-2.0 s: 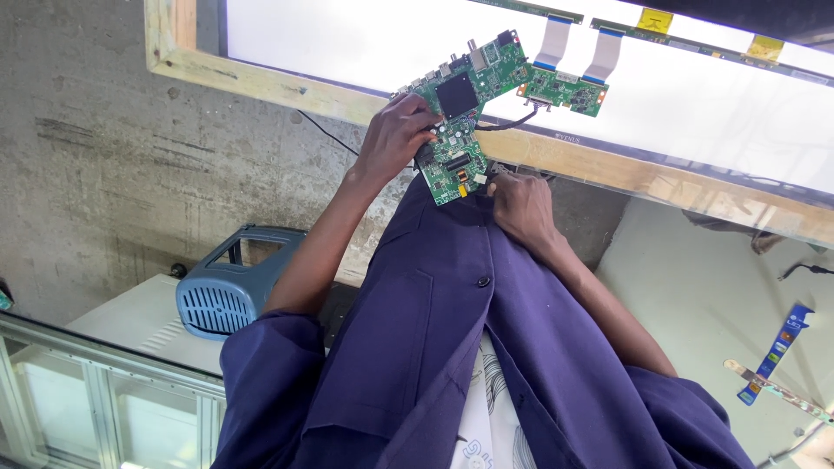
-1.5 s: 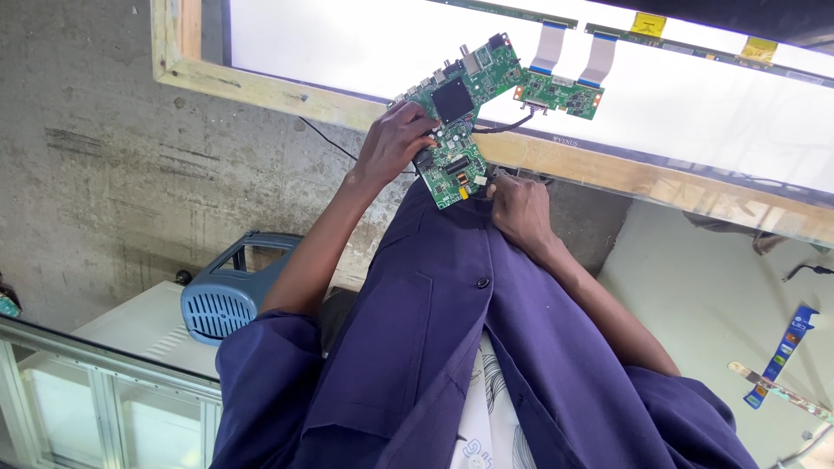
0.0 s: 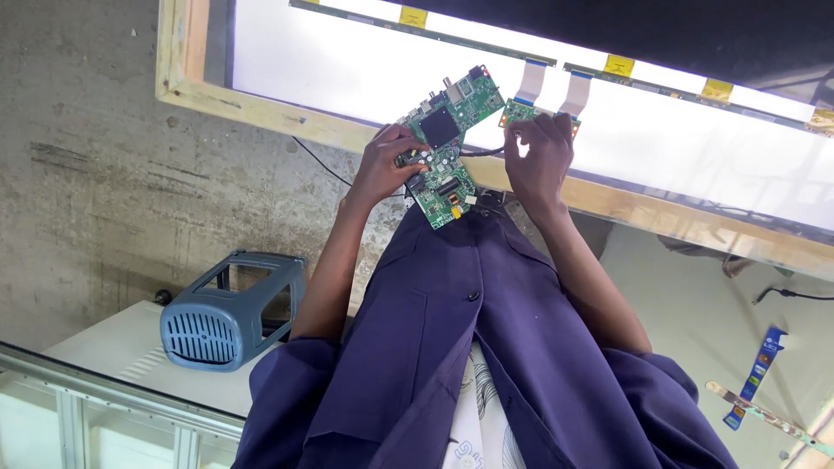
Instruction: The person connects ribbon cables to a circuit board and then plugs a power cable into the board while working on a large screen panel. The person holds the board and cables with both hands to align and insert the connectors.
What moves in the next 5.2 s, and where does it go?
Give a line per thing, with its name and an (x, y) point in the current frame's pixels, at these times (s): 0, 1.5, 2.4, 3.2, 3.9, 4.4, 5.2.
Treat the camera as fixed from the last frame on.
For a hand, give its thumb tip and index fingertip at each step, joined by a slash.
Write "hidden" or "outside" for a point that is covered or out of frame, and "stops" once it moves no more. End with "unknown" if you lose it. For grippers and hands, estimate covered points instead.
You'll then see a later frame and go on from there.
right hand: (510, 131)/(508, 130) (496, 90)/(500, 89) stops

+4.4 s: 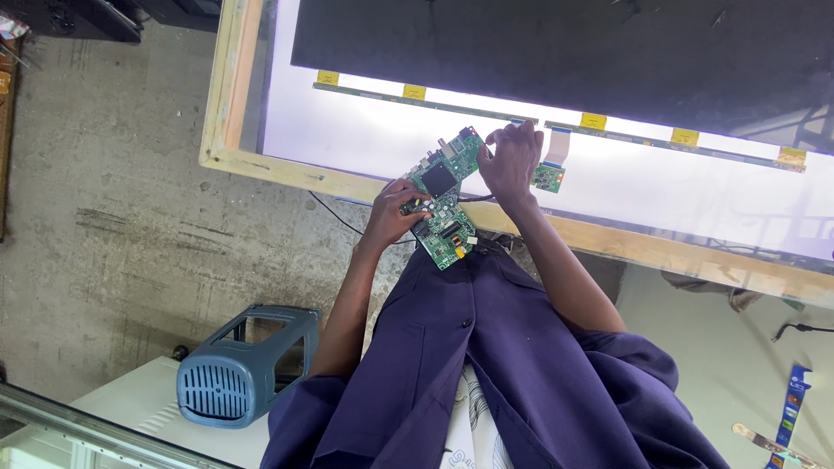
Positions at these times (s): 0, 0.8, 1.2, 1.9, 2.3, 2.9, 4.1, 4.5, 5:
right hand: (486, 147)/(489, 145) (486, 147)/(489, 145) (487, 147)/(489, 145) (517, 158)/(514, 158) (604, 175)/(598, 171) (606, 174)/(600, 170) (603, 176)/(596, 177) stops

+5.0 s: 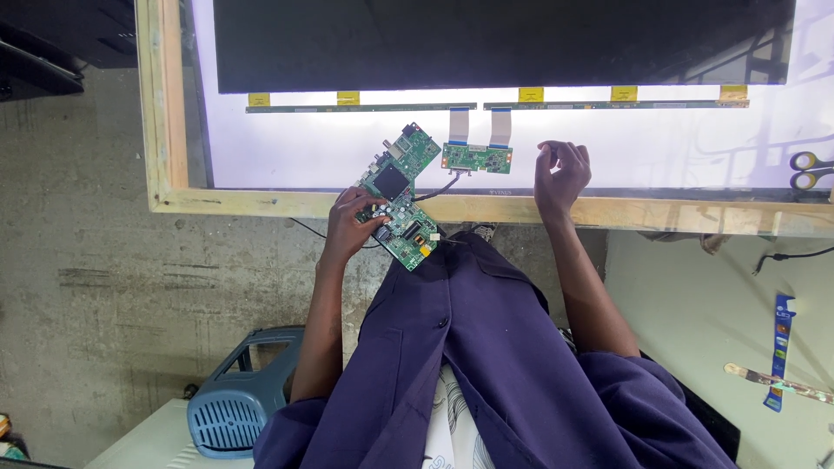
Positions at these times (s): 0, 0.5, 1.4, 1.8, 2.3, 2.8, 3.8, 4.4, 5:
large green main circuit board: (397, 198) (398, 198) (397, 197) (398, 198) (397, 199) (398, 198) (398, 198) (406, 176) (386, 206)
left hand: (390, 219)/(385, 203) (390, 220)/(386, 204) (389, 220)/(386, 203) (390, 221)/(387, 203) (390, 220)/(385, 203) (390, 220)/(386, 203) (390, 220)/(386, 203) (398, 200)/(395, 182) (388, 221)/(378, 206)
right hand: (545, 147)/(539, 149) (545, 148)/(538, 149) (544, 148)/(538, 150) (544, 148)/(538, 150) (544, 149)/(537, 150) (544, 149)/(537, 151) (544, 148)/(538, 150) (571, 158)/(562, 170) (561, 162)/(557, 174)

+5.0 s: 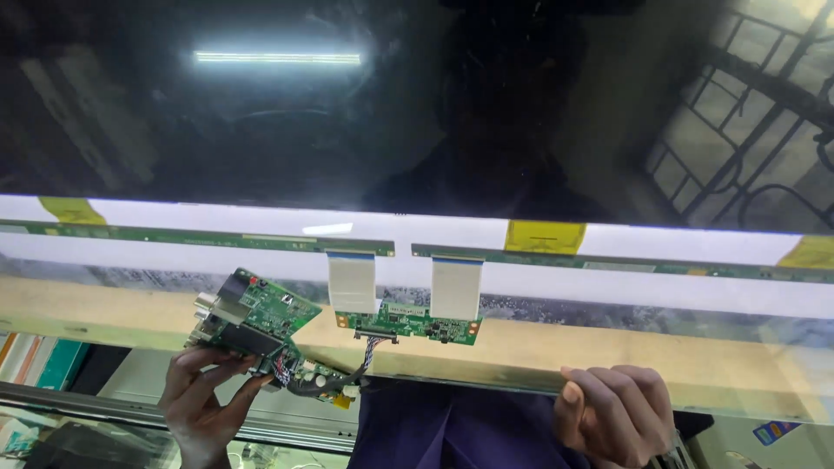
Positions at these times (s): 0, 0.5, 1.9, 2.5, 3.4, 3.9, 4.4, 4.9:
large green main circuit board: (265, 341) (263, 343) (269, 335) (271, 339) (262, 332) (254, 330) (246, 328) (272, 355)
right hand: (576, 381)/(564, 376) (571, 372)/(565, 367) (506, 351)/(548, 254) (505, 332)/(546, 242) (584, 374)/(567, 342) (608, 366)/(592, 353) (613, 378)/(592, 369) (575, 382)/(563, 372)

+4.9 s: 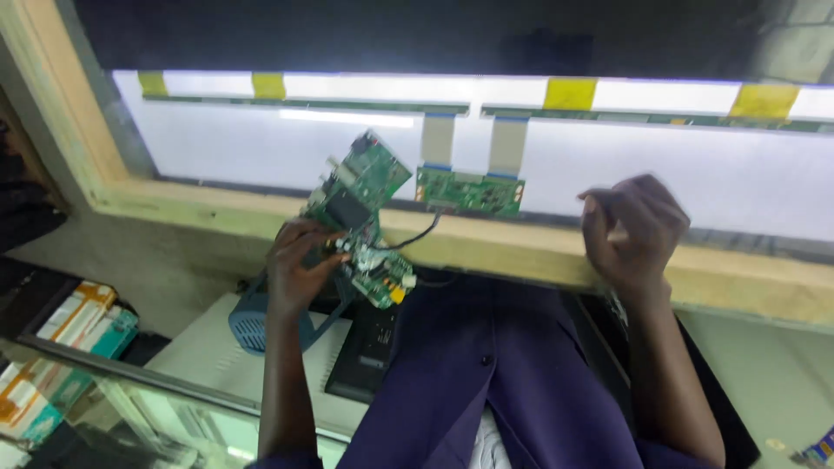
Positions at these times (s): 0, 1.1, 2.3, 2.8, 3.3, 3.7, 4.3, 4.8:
large green main circuit board: (357, 221) (342, 256) (343, 258) (341, 254) stops
black power cable with white plug: (416, 281) (413, 293) (420, 286) (425, 299) (419, 296) (419, 295) (414, 303) (405, 308)
left hand: (352, 254)/(342, 235) (338, 278)/(326, 261) stops
right hand: (588, 195)/(580, 205) (401, 319)/(406, 310) (400, 302)/(408, 299) (408, 315)/(411, 317) (409, 313)/(410, 316) (410, 313)/(413, 315) (399, 316)/(406, 318) (389, 322)/(397, 321)

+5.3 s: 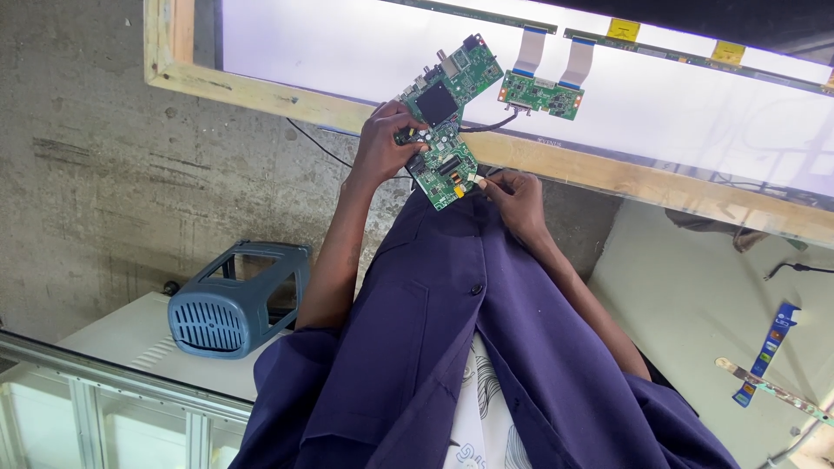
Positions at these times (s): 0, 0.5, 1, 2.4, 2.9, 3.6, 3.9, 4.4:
right hand: (479, 182)/(481, 186) (480, 181)/(482, 182) (476, 182)/(477, 179) (484, 182)/(488, 174) (505, 77)/(503, 78) (496, 64)/(498, 62) stops

